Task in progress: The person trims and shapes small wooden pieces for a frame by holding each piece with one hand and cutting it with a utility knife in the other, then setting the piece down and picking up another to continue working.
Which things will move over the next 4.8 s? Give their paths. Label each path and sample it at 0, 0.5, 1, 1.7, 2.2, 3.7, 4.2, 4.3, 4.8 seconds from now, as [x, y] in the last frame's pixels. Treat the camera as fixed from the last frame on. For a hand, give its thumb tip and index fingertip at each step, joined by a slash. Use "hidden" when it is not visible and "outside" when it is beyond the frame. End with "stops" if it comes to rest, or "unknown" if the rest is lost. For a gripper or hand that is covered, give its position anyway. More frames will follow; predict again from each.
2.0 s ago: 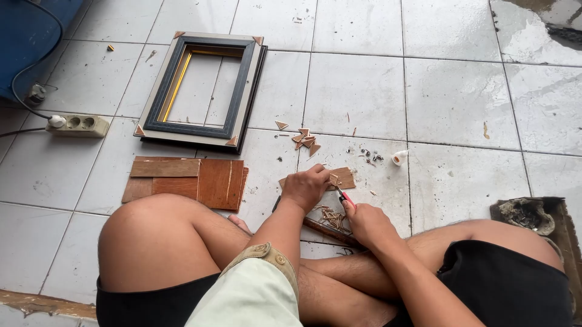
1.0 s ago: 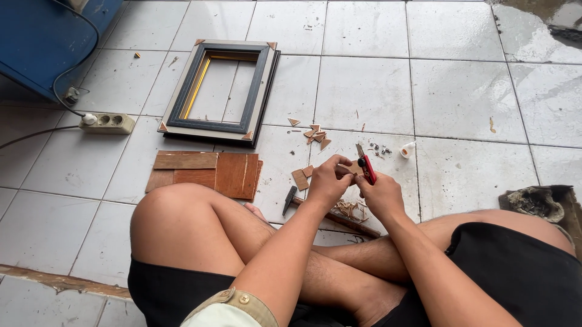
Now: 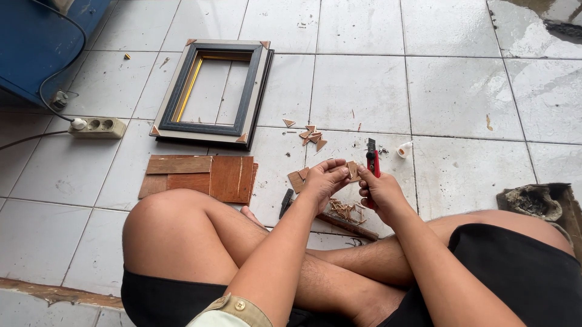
red utility knife: [373, 161] [349, 176] [345, 183] [352, 176] [371, 163] [361, 167] [352, 184] stops
small triangular wood piece: [353, 171] [330, 173] [331, 176] [334, 170] [337, 176] [343, 177] [335, 178] stops
left hand: [346, 170]/[341, 163] [328, 176]/[330, 171] [329, 177]/[330, 173] [331, 174]/[331, 171] [333, 180]/[335, 177] [337, 173]/[339, 181] [328, 171]/[331, 180] stops
right hand: [361, 167]/[363, 179] [350, 181]/[353, 197] [344, 188]/[356, 206] [354, 177]/[350, 199] [364, 168]/[357, 177] [351, 174]/[353, 186] [349, 185]/[357, 207] stops

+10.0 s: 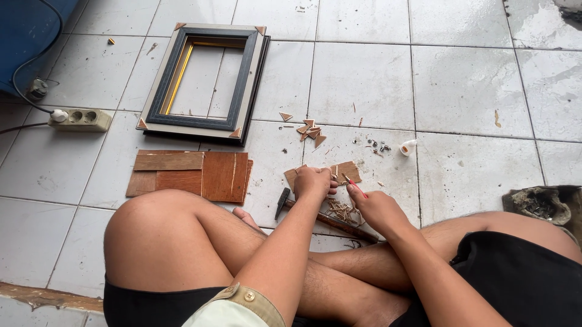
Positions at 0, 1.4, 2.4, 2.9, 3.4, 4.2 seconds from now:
right hand: [350, 187]/[357, 210] [347, 194]/[353, 212] [342, 195]/[352, 214] stops

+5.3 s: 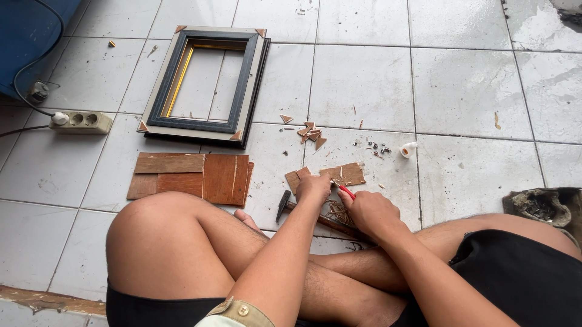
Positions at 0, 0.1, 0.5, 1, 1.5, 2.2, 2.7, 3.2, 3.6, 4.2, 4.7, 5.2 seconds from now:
red utility knife: [346, 191] [345, 190] [347, 180] [385, 172] [416, 181] [360, 189] [379, 171] [381, 164] [361, 170] [376, 168] [385, 170] [370, 182]
small triangular wood piece: [332, 183] [332, 181] [335, 174] [356, 185] [308, 159] stops
small triangular wood piece: hidden hidden hidden [352, 212] [352, 212] hidden hidden hidden hidden hidden [343, 223] [349, 192]
left hand: [329, 181]/[328, 187] [329, 181]/[328, 186] [328, 172]/[334, 182] [354, 185]/[350, 191] [300, 161]/[305, 160] [314, 191]/[315, 181] [324, 190]/[323, 176] [326, 179]/[327, 163] [342, 172]/[344, 171] [347, 176]/[345, 174] [339, 235]/[344, 227] [345, 196]/[345, 193]
right hand: [342, 193]/[355, 211] [341, 191]/[354, 210] [351, 182]/[346, 203] [360, 185]/[363, 185] [399, 179]/[391, 189] [353, 205]/[355, 202] [368, 180]/[370, 180] [369, 173]/[368, 174] [346, 179]/[348, 185] [355, 176]/[358, 177] [370, 173]/[368, 179] [351, 192]/[355, 192]

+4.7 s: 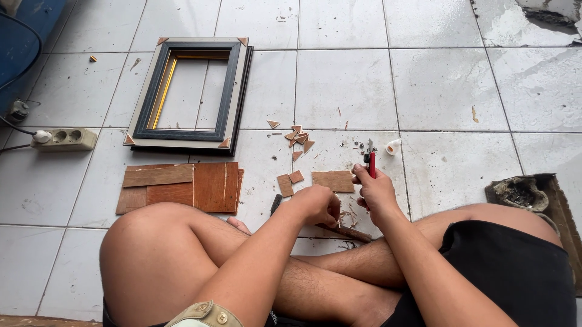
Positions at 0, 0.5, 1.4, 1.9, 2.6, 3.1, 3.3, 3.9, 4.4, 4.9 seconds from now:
red utility knife: [371, 162] [357, 174] [349, 191] [345, 190] [344, 188] [341, 187] [341, 188] [341, 185] stops
small triangular wood piece: [334, 216] [337, 185] [326, 182] [326, 180] [328, 180] [326, 179] [326, 179] [326, 176] [326, 172] [330, 174]
left hand: [331, 228]/[335, 220] [334, 189]/[333, 186] [321, 182]/[325, 190] [320, 180]/[325, 186] [322, 181]/[326, 187] [321, 180]/[326, 185] [320, 180]/[325, 185] [324, 178]/[327, 183] [324, 174]/[327, 180] [328, 174]/[331, 181]
right hand: [357, 166]/[355, 171] [339, 185]/[343, 185] [344, 190]/[356, 208] [339, 190]/[352, 207] [339, 189]/[350, 205] [337, 188]/[349, 205] [337, 189]/[350, 206] [336, 186]/[349, 204] [338, 182]/[348, 202] [340, 184]/[351, 203]

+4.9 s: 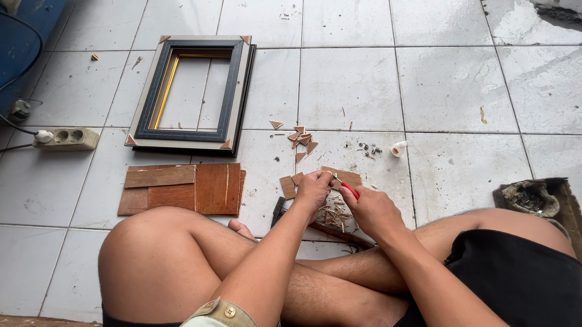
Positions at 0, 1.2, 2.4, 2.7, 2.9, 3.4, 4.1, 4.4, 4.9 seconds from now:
red utility knife: [347, 187] [358, 171] [354, 170] [350, 189] stops
left hand: [331, 177]/[334, 185] [331, 177]/[327, 172] [326, 174]/[330, 182] stops
right hand: [343, 189]/[354, 208] [351, 181]/[349, 182] [345, 172]/[348, 184] [344, 186]/[353, 212] stops

